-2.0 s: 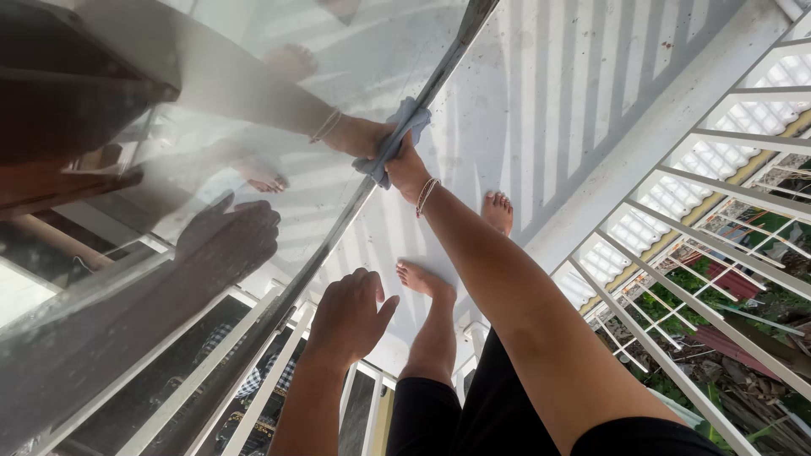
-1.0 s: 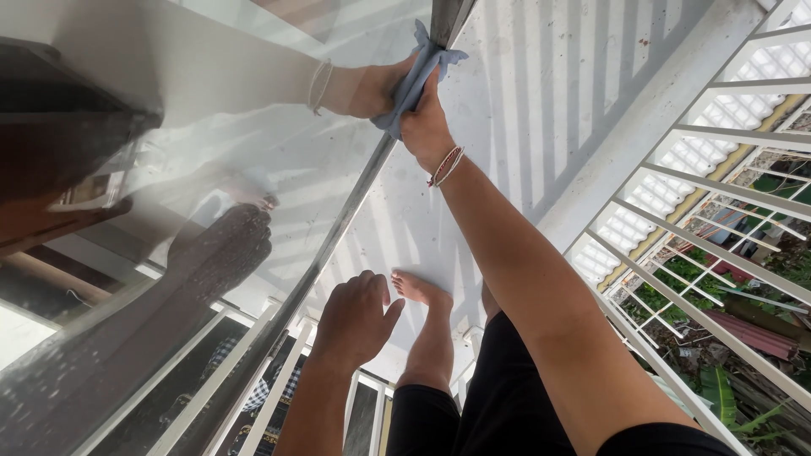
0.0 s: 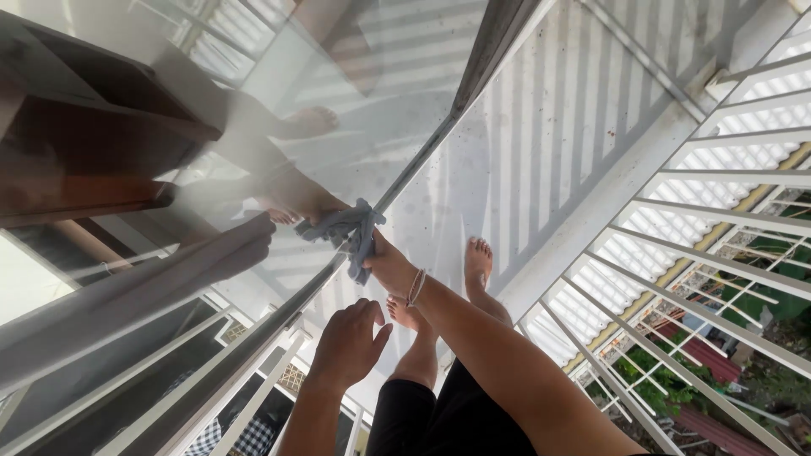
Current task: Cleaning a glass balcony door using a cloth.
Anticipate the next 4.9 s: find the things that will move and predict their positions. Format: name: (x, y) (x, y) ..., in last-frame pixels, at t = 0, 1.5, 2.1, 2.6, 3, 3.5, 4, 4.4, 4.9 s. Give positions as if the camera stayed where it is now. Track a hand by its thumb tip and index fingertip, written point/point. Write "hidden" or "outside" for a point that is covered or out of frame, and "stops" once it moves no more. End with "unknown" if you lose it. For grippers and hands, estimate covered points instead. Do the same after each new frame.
blue-grey cloth: (361, 243) (363, 292) (327, 334) (291, 384) (168, 449) hidden hidden hidden hidden
left hand: (388, 327)/(376, 324) (322, 331)/(309, 310) (348, 390)/(271, 354) (228, 439)/(254, 404) outside unknown
right hand: (365, 265)/(356, 228) (392, 251)/(397, 247) (387, 294)/(334, 271) (334, 335)/(349, 317) (261, 374)/(253, 365) unknown

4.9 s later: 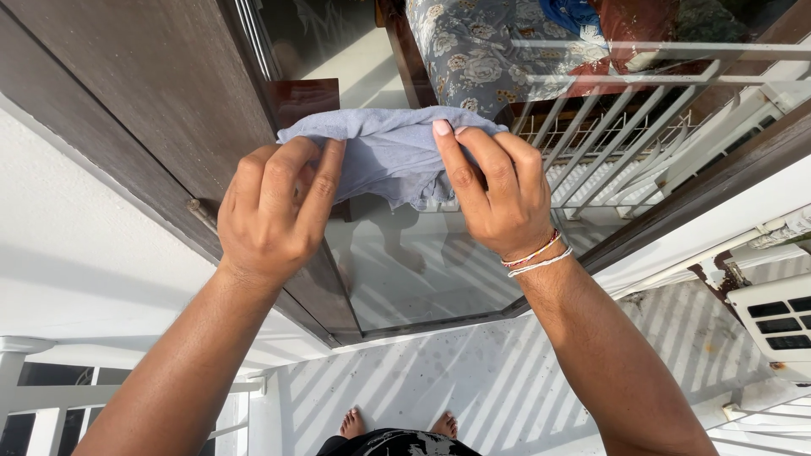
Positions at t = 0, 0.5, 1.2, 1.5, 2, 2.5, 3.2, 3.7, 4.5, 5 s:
blue-grey cloth: (387, 149) (386, 118) (401, 122) (412, 130) (419, 135) (417, 164) (404, 212) (400, 237) (396, 262) (395, 273)
left hand: (285, 155)/(331, 130) (326, 138)/(304, 88) (333, 134)/(365, 95) (352, 147)/(374, 115) (351, 139)/(391, 119) (330, 163)/(389, 150) (357, 221)/(386, 203) (359, 250)/(381, 231) (365, 285)/(381, 260) (366, 297)/(382, 272)
right hand: (467, 147)/(440, 125) (467, 110)/(441, 77) (409, 160)/(431, 96) (434, 162)/(444, 106) (457, 143)/(449, 108) (463, 156)/(443, 145) (438, 209)/(425, 202) (425, 237)/(414, 231) (420, 268)/(409, 262) (419, 280)/(407, 274)

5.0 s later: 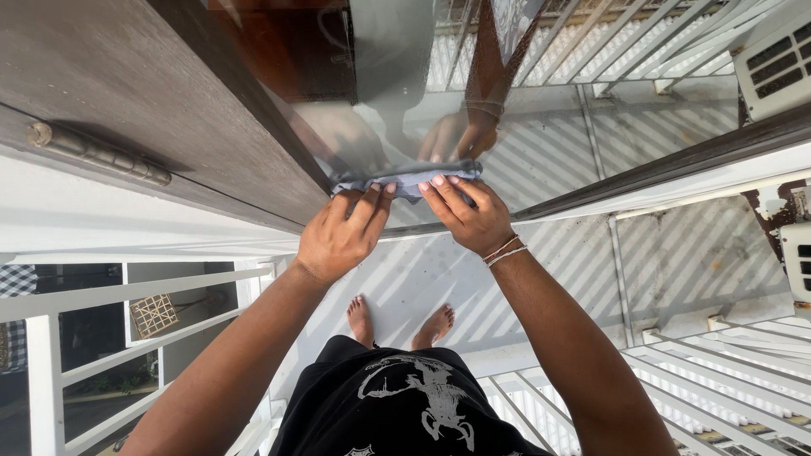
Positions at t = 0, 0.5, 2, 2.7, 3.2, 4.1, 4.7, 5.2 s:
blue-grey cloth: (407, 184) (403, 197) (414, 195) (404, 209) (396, 211) (398, 234) (403, 243) (395, 246)
left hand: (368, 211)/(389, 183) (366, 226)/(385, 200) (379, 219)/(398, 203) (374, 227)/(383, 218) (368, 229)/(378, 223) (377, 250)/(385, 239) (380, 258)/(387, 250) (373, 265)/(376, 257)
right hand: (436, 194)/(421, 186) (432, 209)/(414, 200) (435, 208)/(421, 197) (422, 219)/(415, 210) (410, 229)/(405, 216) (405, 247)/(406, 244) (410, 258)/(409, 254) (406, 258)/(404, 251)

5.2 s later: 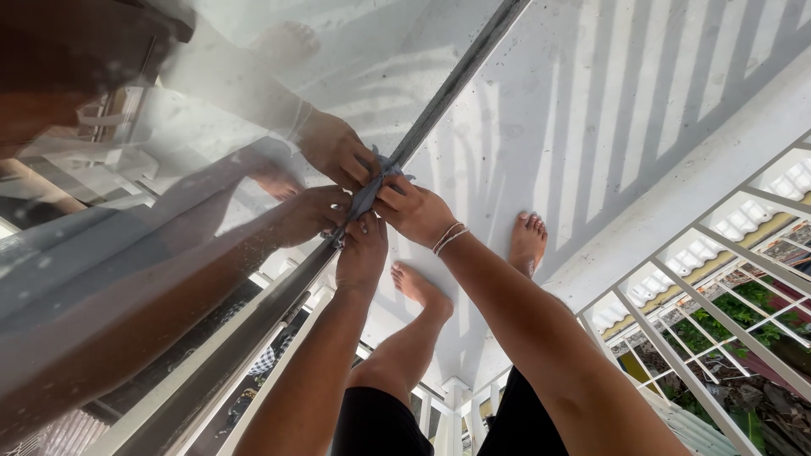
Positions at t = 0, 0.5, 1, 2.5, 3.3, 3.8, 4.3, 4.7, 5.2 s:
blue-grey cloth: (366, 196) (377, 205) (393, 325) hidden hidden hidden hidden hidden hidden
left hand: (366, 230)/(361, 221) (373, 244)/(374, 232) (379, 343)/(375, 340) unknown
right hand: (383, 210)/(373, 206) (402, 221)/(389, 213) (437, 340)/(412, 347) unknown

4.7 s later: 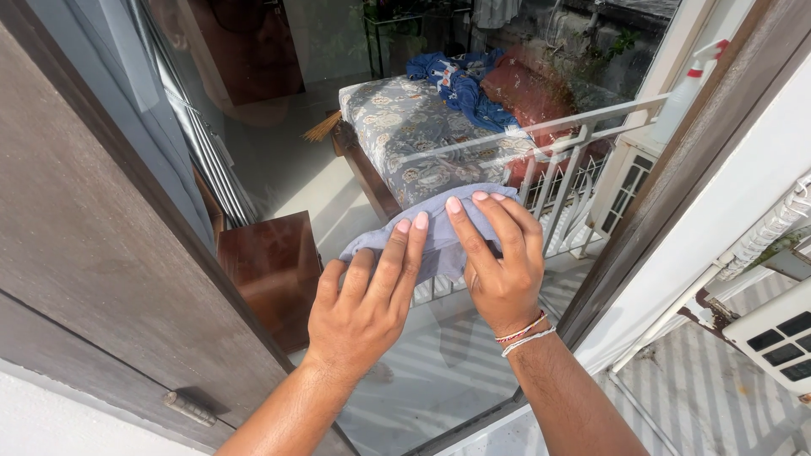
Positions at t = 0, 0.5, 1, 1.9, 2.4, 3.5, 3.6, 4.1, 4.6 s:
blue-grey cloth: (435, 232) (437, 241) (434, 269) (429, 296) (425, 311) (417, 349) (418, 353) (417, 366) (417, 380)
left hand: (393, 262)/(412, 222) (399, 268)/(414, 235) (396, 294)/(414, 260) (398, 321)/(413, 294) (396, 333)/(410, 307) (391, 371)/(404, 348) (392, 373)/(405, 350) (394, 386)/(407, 364) (391, 410)/(410, 388)
right hand: (478, 230)/(450, 206) (474, 238)/(450, 220) (466, 263)/(448, 252) (451, 290)/(442, 286) (443, 306)/(436, 303) (432, 348)/(425, 341) (431, 351)/(425, 344) (429, 367)/(424, 361) (429, 386)/(424, 379)

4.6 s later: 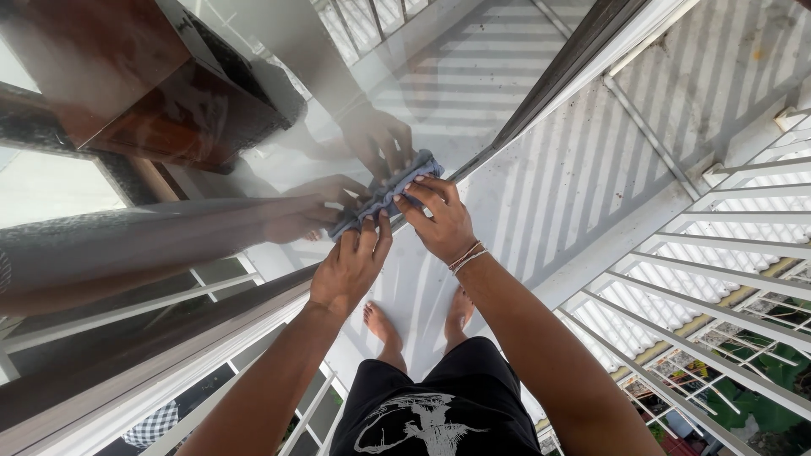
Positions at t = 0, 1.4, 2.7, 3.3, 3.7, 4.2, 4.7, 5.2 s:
blue-grey cloth: (388, 200) (414, 219) (419, 220) (413, 221) (409, 223) (418, 233) (436, 350) (460, 412)
left hand: (362, 239)/(379, 213) (385, 260)/(395, 237) (394, 259)/(402, 242) (390, 253)/(398, 240) (389, 255)/(395, 242) (391, 270)/(400, 246) (419, 382)/(409, 369) outside/(428, 432)
right hand: (405, 205)/(396, 199) (418, 235)/(413, 231) (426, 239)/(426, 231) (425, 231)/(426, 228) (424, 233)/(422, 228) (424, 252)/(424, 246) (453, 361)/(445, 359) (500, 392)/(500, 404)

